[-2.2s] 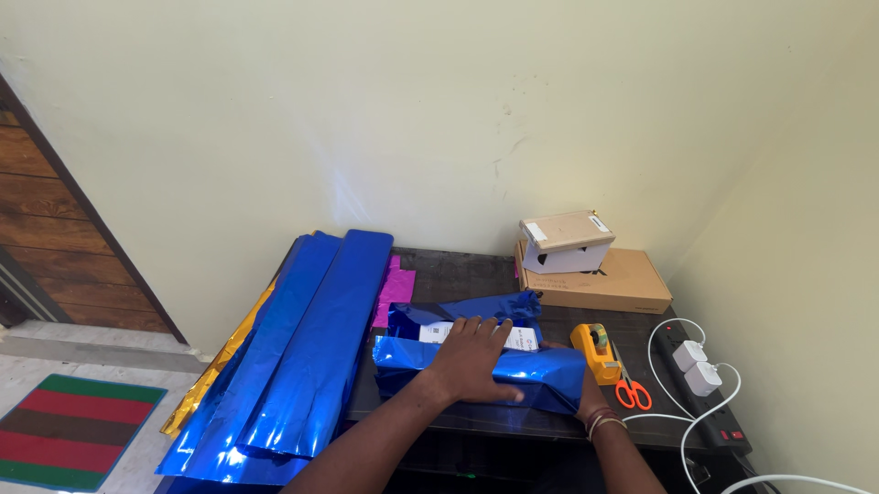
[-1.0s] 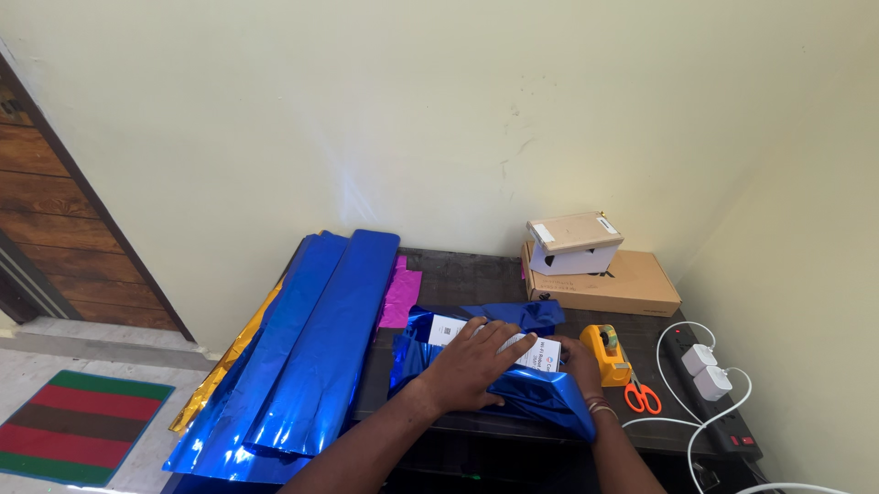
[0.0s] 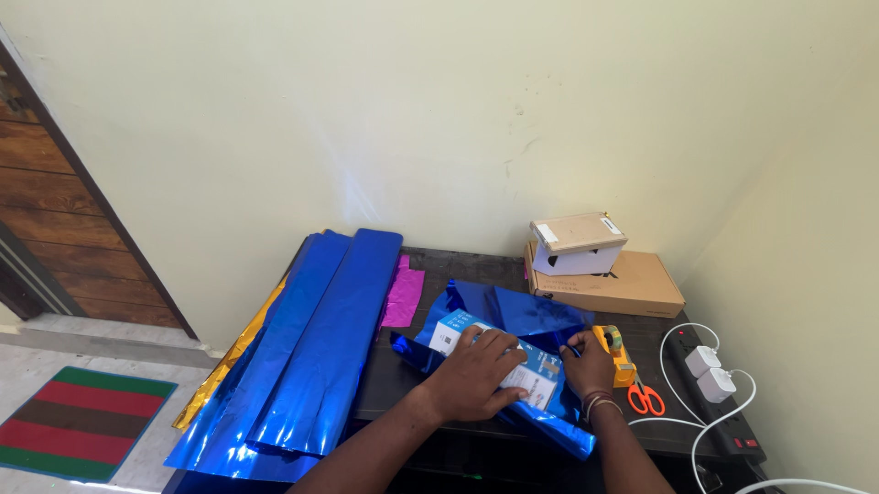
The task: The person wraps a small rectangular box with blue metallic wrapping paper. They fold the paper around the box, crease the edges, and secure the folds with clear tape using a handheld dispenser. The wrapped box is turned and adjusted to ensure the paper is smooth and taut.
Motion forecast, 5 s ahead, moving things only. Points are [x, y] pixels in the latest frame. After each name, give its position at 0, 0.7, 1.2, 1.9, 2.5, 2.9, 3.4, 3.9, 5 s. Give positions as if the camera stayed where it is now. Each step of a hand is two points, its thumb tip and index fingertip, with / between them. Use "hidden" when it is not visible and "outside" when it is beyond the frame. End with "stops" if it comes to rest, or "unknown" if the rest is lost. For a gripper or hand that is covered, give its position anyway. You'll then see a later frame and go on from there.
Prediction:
blue metallic wrapping sheet: [519, 318] [516, 319] [517, 318] [514, 317] [508, 291] [496, 297] [488, 307] [498, 332] [491, 294]
left hand: [525, 398]/[524, 357] [504, 433]/[519, 357] [464, 436]/[514, 366] [462, 429]/[512, 366] [487, 413]/[521, 352] [496, 388]/[520, 328] [504, 413]/[518, 336] [480, 356]/[486, 353] [454, 281]/[460, 262]
right hand: [561, 347]/[572, 346] [558, 355]/[577, 336] [560, 352]/[574, 341] [565, 352]/[554, 322] [564, 289]/[569, 248] [563, 279]/[554, 239] [559, 294]/[562, 272] [574, 347]/[578, 335] [507, 389]/[524, 335]

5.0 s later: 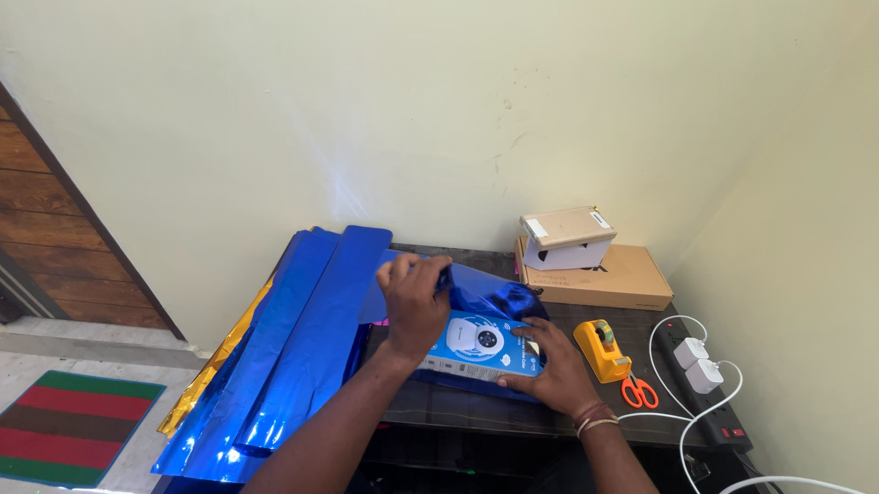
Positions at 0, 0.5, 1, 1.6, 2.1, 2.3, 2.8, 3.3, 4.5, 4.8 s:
blue metallic wrapping sheet: [481, 292] [493, 294] [474, 323] [467, 348] [475, 327] [487, 356] [490, 360] [491, 364] [492, 361] [480, 358]
left hand: [443, 279]/[448, 260] [469, 287]/[481, 267] [491, 381]/[508, 361] [504, 420]/[510, 404] [502, 373]/[496, 356] [481, 353]/[481, 341] [476, 358]/[480, 345] [482, 368]/[484, 343] [476, 366]/[484, 342] [436, 327]/[395, 299]
right hand: [499, 386]/[514, 332] [493, 372]/[515, 331] [529, 340]/[534, 321] [553, 310]/[548, 319] [543, 318]/[541, 322] [548, 320]/[545, 326] [556, 305]/[549, 312] [554, 304]/[549, 309] [543, 324]/[541, 329] [545, 325]/[538, 331]

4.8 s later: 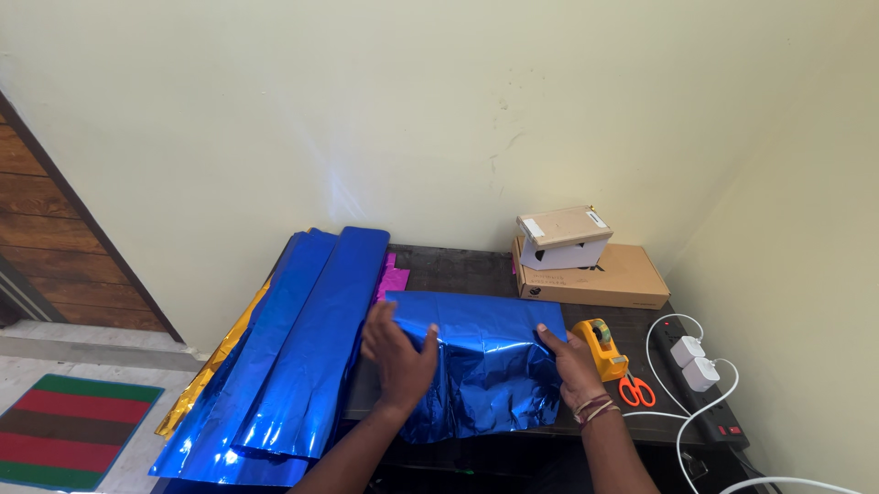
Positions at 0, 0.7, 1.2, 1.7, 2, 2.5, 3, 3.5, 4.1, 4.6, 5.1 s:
blue metallic wrapping sheet: [478, 360] [474, 358] [474, 357] [473, 352] [472, 351] [473, 344] [474, 328] stops
left hand: [434, 329]/[393, 301] [418, 356]/[379, 313] [411, 357]/[380, 315] [411, 352]/[381, 314] [414, 351]/[394, 319] [412, 343]/[408, 340] [414, 326]/[401, 331] [405, 352]/[386, 315] [410, 368]/[381, 319] [398, 347]/[398, 342] [402, 349]/[399, 338]
right hand: [543, 327]/[536, 333] [551, 342]/[550, 337] [536, 360]/[546, 344] [535, 359]/[551, 338] [531, 360]/[540, 348] [532, 354]/[536, 353] [531, 338]/[534, 339] [536, 368]/[557, 332] [539, 357]/[550, 341] [543, 349]/[546, 348] [530, 365]/[535, 367]

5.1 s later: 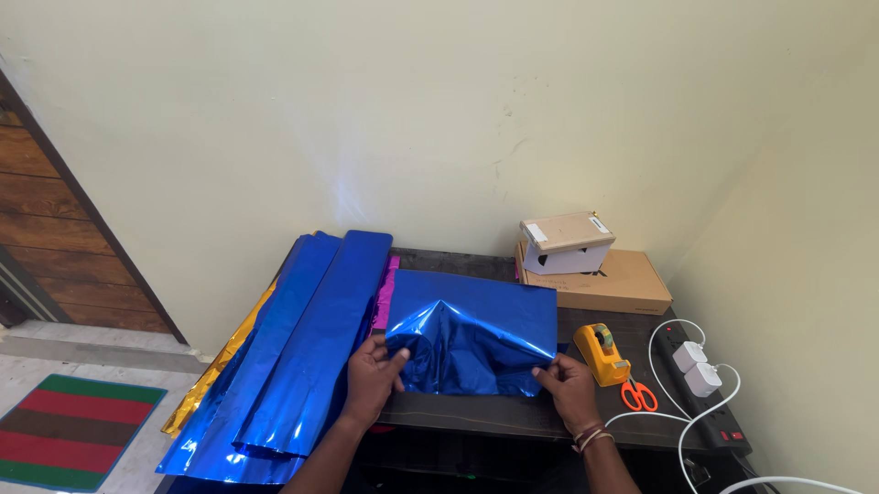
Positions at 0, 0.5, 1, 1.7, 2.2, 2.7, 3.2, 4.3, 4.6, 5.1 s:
left hand: [406, 351]/[403, 340] [402, 351]/[405, 347] [406, 354]/[400, 349] [403, 356]/[384, 328] [404, 342]/[388, 333] [409, 346]/[383, 326] [407, 357]/[382, 320] [407, 343]/[381, 307] stops
right hand: [533, 369]/[538, 371] [547, 358]/[546, 353] [548, 360]/[550, 353] [543, 363]/[558, 341] [542, 363]/[552, 342] [544, 362]/[555, 341] [541, 362]/[555, 338] [541, 348]/[543, 344] stops

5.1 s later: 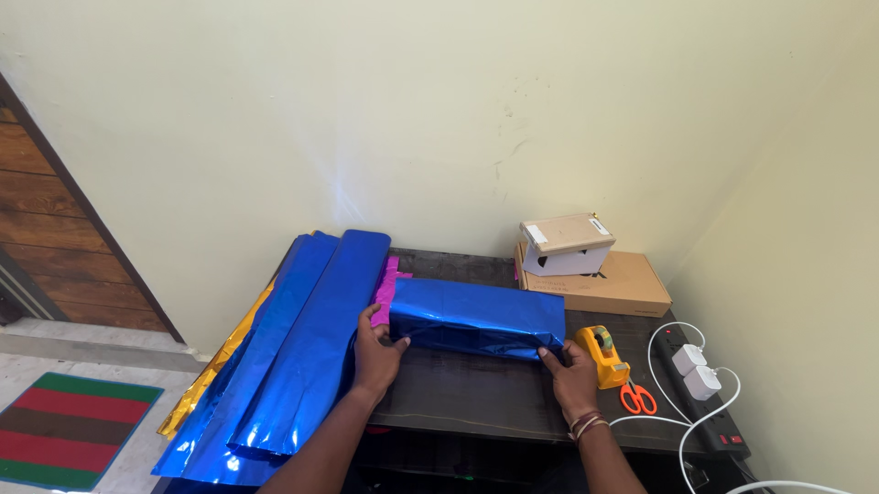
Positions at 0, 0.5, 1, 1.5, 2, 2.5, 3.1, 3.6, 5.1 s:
blue metallic wrapping sheet: [477, 320] [480, 319] [488, 339] [480, 350] [487, 354] [491, 364] [487, 369] [483, 375] [475, 352]
small blue and white product box: hidden hidden hidden hidden hidden [498, 330] [494, 336] [487, 345] [496, 327]
left hand: [409, 341]/[380, 305] [415, 332]/[417, 317] [419, 330]/[427, 316] [410, 322]/[396, 301] [470, 350]/[467, 312] [468, 315]/[467, 319] [471, 309]/[471, 311] [466, 287]/[468, 292] [464, 303]/[463, 304]
right hand: [539, 350]/[541, 347] [542, 347]/[540, 334] [559, 348]/[556, 334] [550, 335]/[548, 336] [554, 330]/[546, 338] [580, 344]/[557, 337] [523, 381]/[531, 333] [528, 378]/[530, 344] [484, 370]/[485, 349]

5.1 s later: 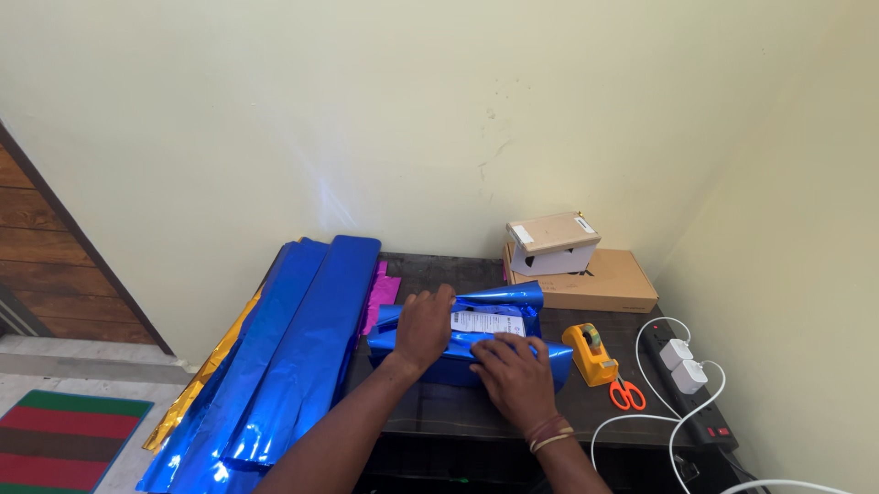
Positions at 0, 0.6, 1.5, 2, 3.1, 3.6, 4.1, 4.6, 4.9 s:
blue metallic wrapping sheet: [463, 350] [470, 349] [476, 351] [475, 352] [487, 367] [490, 366] stops
small blue and white product box: [483, 324] [487, 324] [482, 326] [482, 324] [500, 345] stops
left hand: [452, 301]/[450, 302] [457, 370]/[457, 330] [451, 368]/[463, 332] [442, 378]/[462, 322] [437, 387]/[466, 335] [446, 388]/[471, 334] [489, 383]/[465, 343] [469, 393]/[472, 344] [470, 393]/[468, 342]
right hand: [472, 367]/[473, 347] [471, 375]/[477, 344] [479, 386]/[489, 319] [475, 385]/[489, 314] [538, 357]/[542, 357] [541, 349]/[550, 353] [547, 361]/[556, 338] [553, 358]/[558, 343] [550, 361]/[559, 349]

